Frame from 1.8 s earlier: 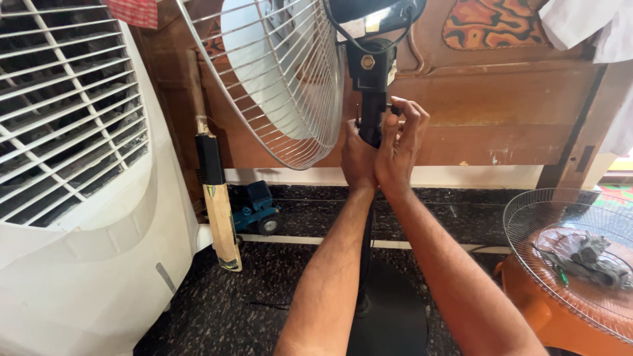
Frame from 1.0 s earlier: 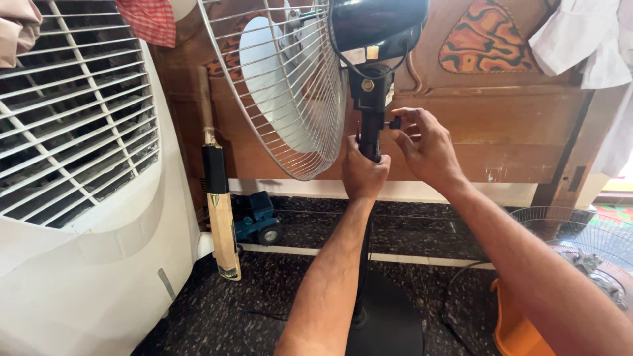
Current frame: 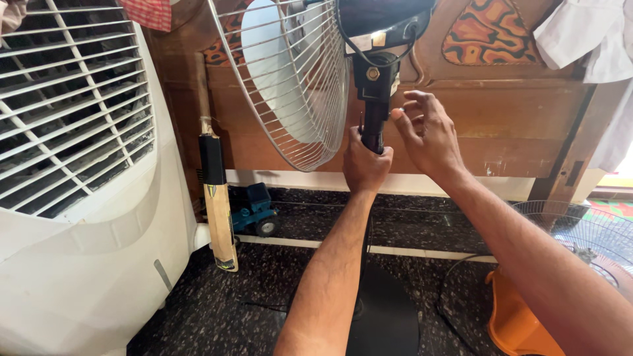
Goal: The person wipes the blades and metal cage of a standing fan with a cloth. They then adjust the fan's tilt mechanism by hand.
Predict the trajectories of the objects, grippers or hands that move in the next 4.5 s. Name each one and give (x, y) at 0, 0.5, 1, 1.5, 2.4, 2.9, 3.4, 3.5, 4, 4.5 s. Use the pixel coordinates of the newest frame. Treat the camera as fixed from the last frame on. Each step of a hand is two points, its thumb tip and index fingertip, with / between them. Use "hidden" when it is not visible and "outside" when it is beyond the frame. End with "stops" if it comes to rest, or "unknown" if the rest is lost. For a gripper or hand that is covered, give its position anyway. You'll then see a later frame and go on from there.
black knob screw: (398, 115) (399, 116) (398, 116) (399, 117) (403, 114) (422, 116) hidden hidden hidden (387, 135)
right hand: (394, 113)/(408, 93) (394, 125)/(397, 106) (396, 112)/(401, 111) (397, 126)/(397, 107) (398, 122)/(401, 106) (420, 114)/(414, 106) (388, 134)/(392, 112) (385, 135)/(391, 124) (389, 114)/(370, 121) (400, 110)/(371, 120)

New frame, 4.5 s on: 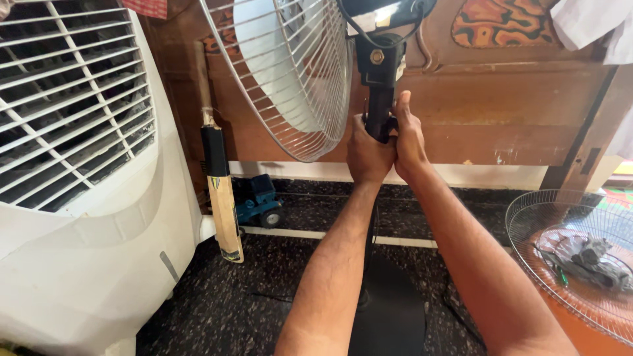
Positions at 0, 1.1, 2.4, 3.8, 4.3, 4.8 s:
black knob screw: (393, 124) hidden hidden hidden (398, 111) (403, 115)
left hand: (397, 133)/(373, 120) (393, 135)/(373, 120) (392, 135)/(373, 120) (391, 134)/(372, 121) (389, 125)/(374, 125) (384, 135)/(379, 128)
right hand: (406, 97)/(376, 107) (424, 91)/(421, 55) (368, 62)/(394, 51) (363, 74)/(399, 53) (389, 113)/(393, 92) (359, 130)/(356, 84)

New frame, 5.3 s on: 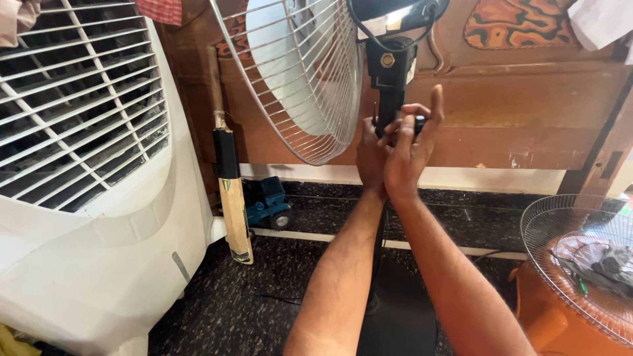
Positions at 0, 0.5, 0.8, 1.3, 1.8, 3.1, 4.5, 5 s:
black knob screw: (418, 124) (430, 108) (436, 99) (433, 112) (428, 104) (422, 107) stops
left hand: (397, 133)/(383, 127) (409, 138)/(382, 125) stops
right hand: (407, 120)/(439, 88) (437, 103)/(442, 90) (441, 102)/(450, 86) (442, 119)/(445, 106) (434, 110)/(434, 99) (427, 111)/(433, 101) (427, 112)/(431, 104) (424, 113)/(427, 104)

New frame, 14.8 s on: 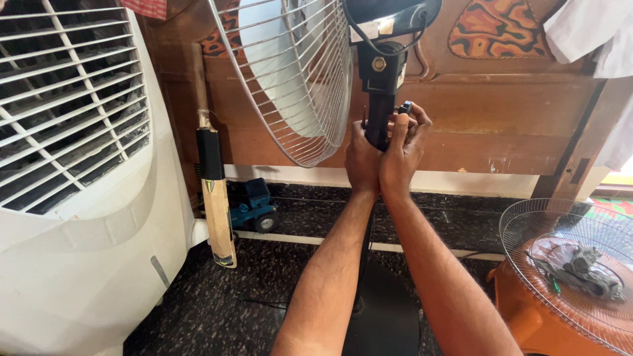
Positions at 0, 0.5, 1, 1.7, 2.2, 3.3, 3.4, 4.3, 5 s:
left hand: (396, 133)/(374, 127) (394, 132)/(373, 126) (393, 131)/(373, 126) (397, 141)/(374, 127) (390, 143)/(370, 127) stops
right hand: (402, 117)/(410, 103) (402, 120)/(415, 100) (401, 118)/(410, 103) (396, 121)/(412, 96) (402, 108)/(410, 105) (397, 131)/(411, 100) (398, 125)/(408, 104) (394, 118)/(409, 104) (393, 119)/(408, 99)

